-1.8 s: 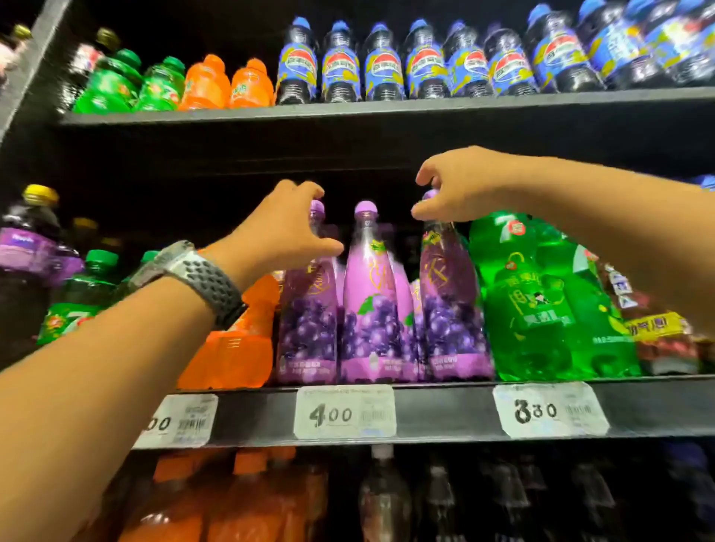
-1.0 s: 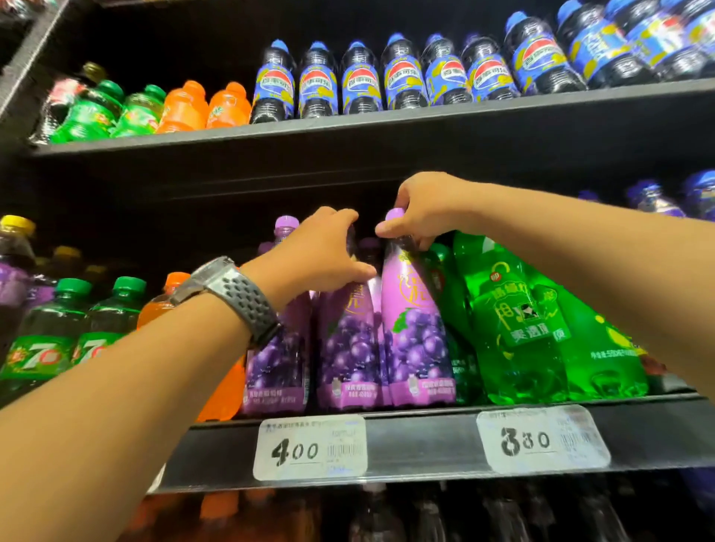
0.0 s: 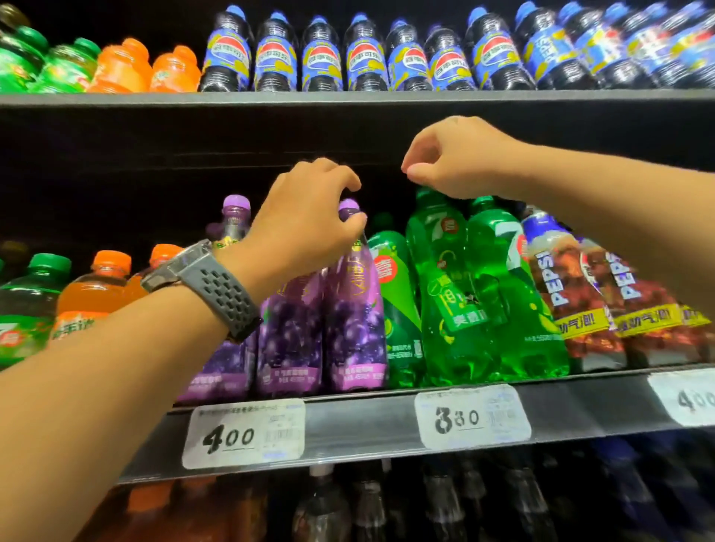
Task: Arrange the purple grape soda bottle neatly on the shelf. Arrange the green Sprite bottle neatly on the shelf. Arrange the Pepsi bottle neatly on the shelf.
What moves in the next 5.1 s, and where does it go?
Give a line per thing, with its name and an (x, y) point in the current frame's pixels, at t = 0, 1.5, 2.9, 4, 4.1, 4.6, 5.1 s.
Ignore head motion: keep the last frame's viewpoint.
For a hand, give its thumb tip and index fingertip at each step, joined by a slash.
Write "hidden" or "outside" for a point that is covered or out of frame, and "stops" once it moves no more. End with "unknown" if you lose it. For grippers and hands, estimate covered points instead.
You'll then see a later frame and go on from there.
green 7UP bottle: (449, 296) (443, 294) (431, 293) (427, 325) stops
blue-capped Pepsi bottle with cola-print label: (572, 296) (572, 296) (572, 296) (572, 296) (572, 296) (553, 290) (560, 288)
blue-capped Pepsi bottle with cola-print label: (637, 307) (637, 307) (637, 307) (637, 307) (637, 307) (645, 281) (643, 283)
left hand: (365, 212)/(359, 182) (453, 246)/(421, 201) (452, 240)/(412, 179) (549, 208)/(531, 171) (572, 210)/(553, 173) (578, 222)/(523, 184) (580, 220)/(521, 183)
right hand: (411, 166)/(403, 170) (478, 232)/(475, 186) (521, 192)/(518, 181) (615, 201)/(609, 171) (621, 199)/(613, 168) (604, 201)/(591, 182) (579, 220)/(623, 220)

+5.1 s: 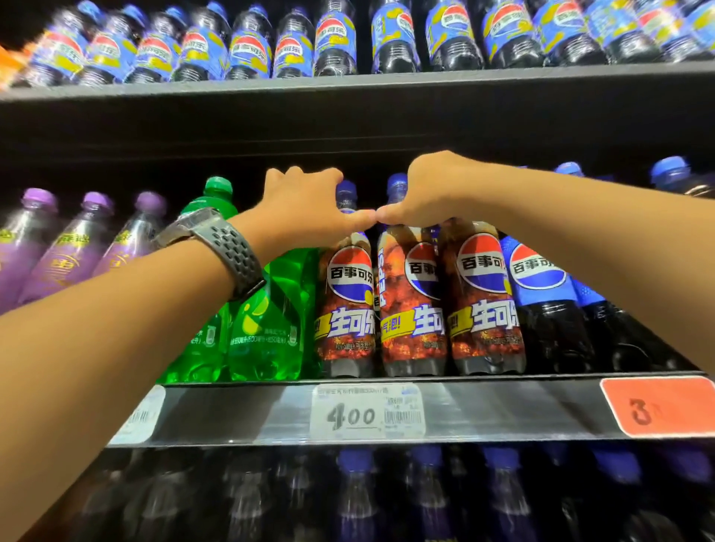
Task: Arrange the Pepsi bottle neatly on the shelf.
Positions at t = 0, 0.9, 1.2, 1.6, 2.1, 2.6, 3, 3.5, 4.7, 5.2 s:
blue-capped Pepsi bottle with cola-print label: (346, 288) (346, 290) (347, 311) stops
blue-capped Pepsi bottle with cola-print label: (410, 285) (402, 288) (406, 301) stops
blue-capped Pepsi bottle with cola-print label: (480, 285) (480, 285) (480, 285) (484, 284) (470, 282) (473, 285) (527, 204) stops
blue-label Pepsi bottle with neck tag: (542, 279) (542, 279) (542, 279) (540, 274) (536, 273) (535, 276) (529, 273) (507, 274) (473, 290) (473, 290)
blue-label Pepsi bottle: (603, 302) (603, 302) (603, 302) (603, 302) (603, 302) (611, 271) (609, 270) (606, 270) (595, 274) (595, 274)
blue-label Pepsi bottle: hidden hidden hidden (659, 274) (659, 274) (659, 274) (659, 274) (659, 274) (636, 271) (673, 266)
left hand: (378, 215)/(343, 175) (369, 220)/(347, 184) (383, 205)/(359, 168) (516, 206)/(463, 167) (489, 220)/(456, 174) (492, 205)/(459, 175) (556, 193)/(534, 155) (561, 231)/(547, 166) (627, 174)/(604, 164) (655, 150)/(636, 147)
right hand: (377, 215)/(420, 217) (376, 234)/(420, 229) (403, 192)/(434, 191) (506, 176)/(536, 164) (503, 181)/(533, 185) (580, 168)/(576, 165) (564, 200)/(588, 196) (566, 201)/(577, 202) (686, 185)/(685, 151) (682, 185)/(677, 147)

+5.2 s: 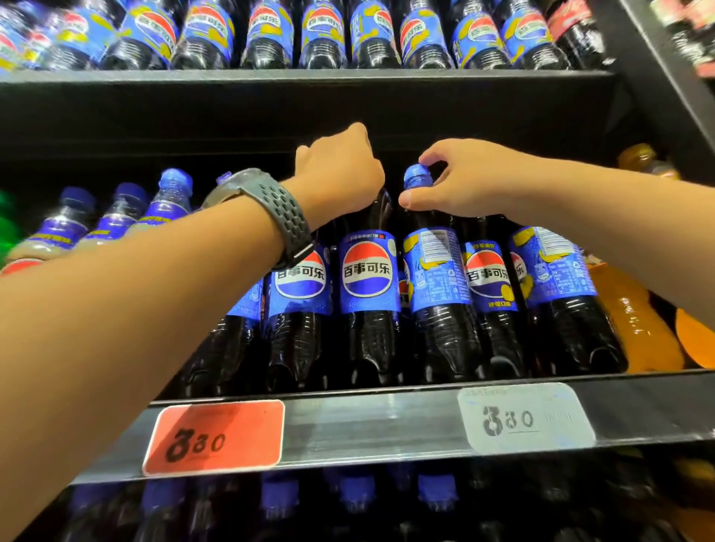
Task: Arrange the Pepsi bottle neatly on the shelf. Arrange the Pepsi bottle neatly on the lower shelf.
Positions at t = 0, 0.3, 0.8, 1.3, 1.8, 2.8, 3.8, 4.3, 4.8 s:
lemon Pepsi bottle with blue and yellow label: (437, 272) (437, 272) (437, 272) (437, 272) (422, 274) (410, 281) (401, 283) stops
lemon Pepsi bottle with blue and yellow label: (552, 268) (552, 268) (552, 268) (539, 265) (529, 268) (526, 274) stops
left hand: (376, 158)/(368, 155) (366, 162)/(357, 160) (386, 185)/(368, 183) (394, 169)/(370, 157) (462, 196)/(431, 169) (453, 223)/(428, 183) (451, 226)/(440, 190) unknown
right hand: (393, 193)/(416, 156) (393, 198)/(413, 159) (421, 170)/(436, 161) (500, 187)/(511, 188) (490, 210)/(516, 207) (522, 264)/(532, 239) (522, 284)/(537, 247) (610, 250)/(607, 215) outside

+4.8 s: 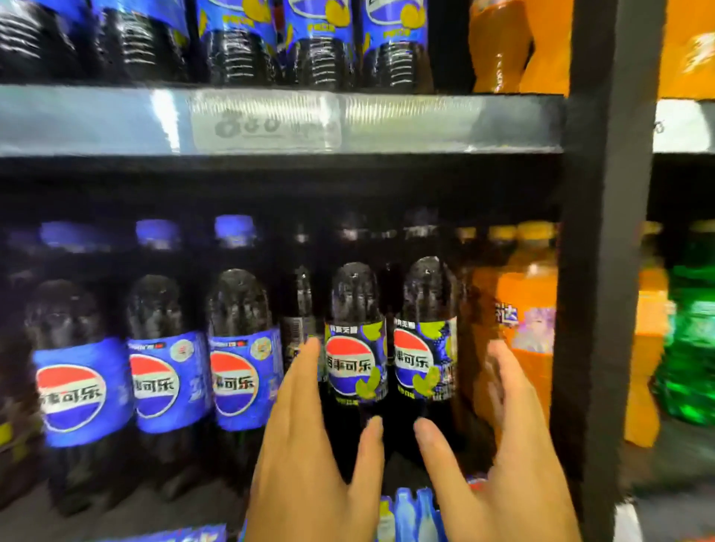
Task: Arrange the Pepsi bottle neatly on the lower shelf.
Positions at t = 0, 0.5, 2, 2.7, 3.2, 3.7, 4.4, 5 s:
lime Pepsi bottle with black label: (426, 349) (424, 348) (287, 378) (287, 378) hidden hidden hidden hidden
blue-label Pepsi bottle: (244, 374) (244, 374) (239, 374) (258, 370) stops
left hand: (385, 423)/(327, 336) (405, 436)/(324, 343) (198, 470)/(146, 378) (94, 461)/(74, 392) outside outside outside outside
right hand: (443, 322)/(525, 236) (409, 422)/(452, 338) (202, 464)/(242, 382) (43, 510)/(91, 424) outside outside/(9, 371) outside outside

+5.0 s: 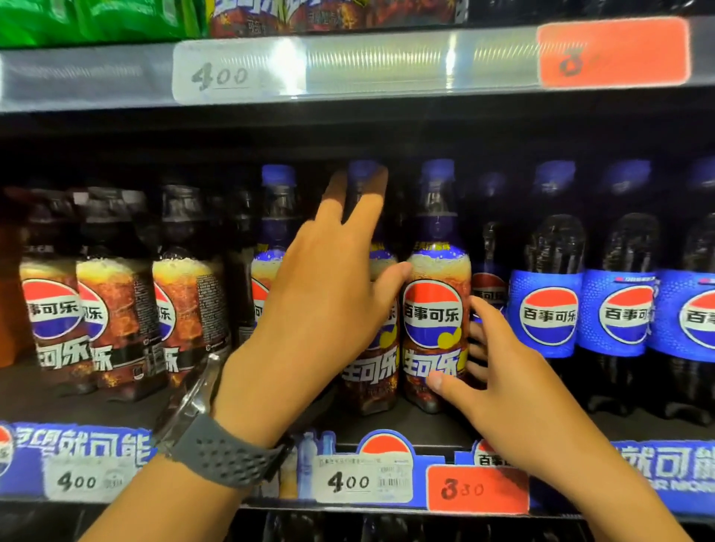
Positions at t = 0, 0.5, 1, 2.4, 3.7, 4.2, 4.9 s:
blue-capped Pepsi bottle with cola-print label: (372, 311) (362, 307) (373, 308) (357, 308) stops
blue-capped Pepsi bottle with cola-print label: (271, 285) (291, 308) (280, 312) (286, 303) stops
black-capped Pepsi bottle with cola-print label: (192, 307) (192, 307) (192, 307) (192, 307) (176, 318) (249, 311) (249, 311)
black-capped Pepsi bottle with cola-print label: (117, 307) (117, 307) (117, 307) (117, 307) (117, 307) (154, 311) (201, 310)
black-capped Pepsi bottle with cola-print label: (56, 304) (56, 304) (56, 304) (56, 304) (32, 310) (46, 310) (54, 310)
left hand: (411, 259)/(388, 166) (318, 302)/(281, 275) (307, 335)/(281, 299) (86, 327)/(48, 284) (15, 257)/(59, 249) (39, 231)/(71, 214) (56, 379)/(97, 310)
right hand: (422, 379)/(454, 288) (335, 215)/(379, 208) (338, 186)/(380, 201) (120, 350)/(194, 269) (37, 212)/(95, 198) (92, 209)/(121, 227) (59, 249)/(105, 187)

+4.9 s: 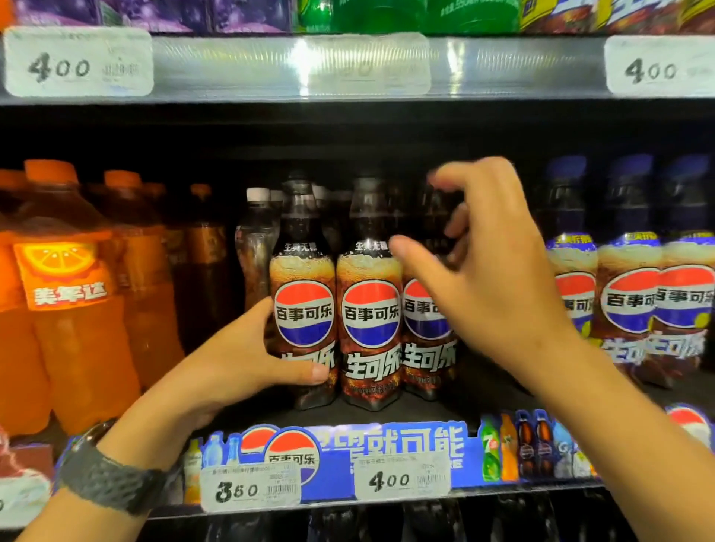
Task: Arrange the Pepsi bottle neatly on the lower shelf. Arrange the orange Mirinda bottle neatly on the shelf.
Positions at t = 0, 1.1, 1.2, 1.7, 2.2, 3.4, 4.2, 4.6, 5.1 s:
black-capped Pepsi bottle with cola-print label: (304, 307) (312, 364) stops
orange Mirinda bottle: outside outside outside outside (26, 302) (88, 328) hidden hidden hidden
orange Mirinda bottle: (69, 300) (69, 300) (69, 300) (69, 300) (71, 299) (93, 380) stops
left hand: (331, 378)/(318, 307) (180, 347)/(183, 315) (121, 358)/(129, 336) outside outside outside outside outside outside
right hand: (392, 239)/(432, 176) (366, 373)/(378, 332) (293, 398)/(304, 368) (6, 409)/(97, 329) (32, 392)/(101, 342) outside outside outside outside

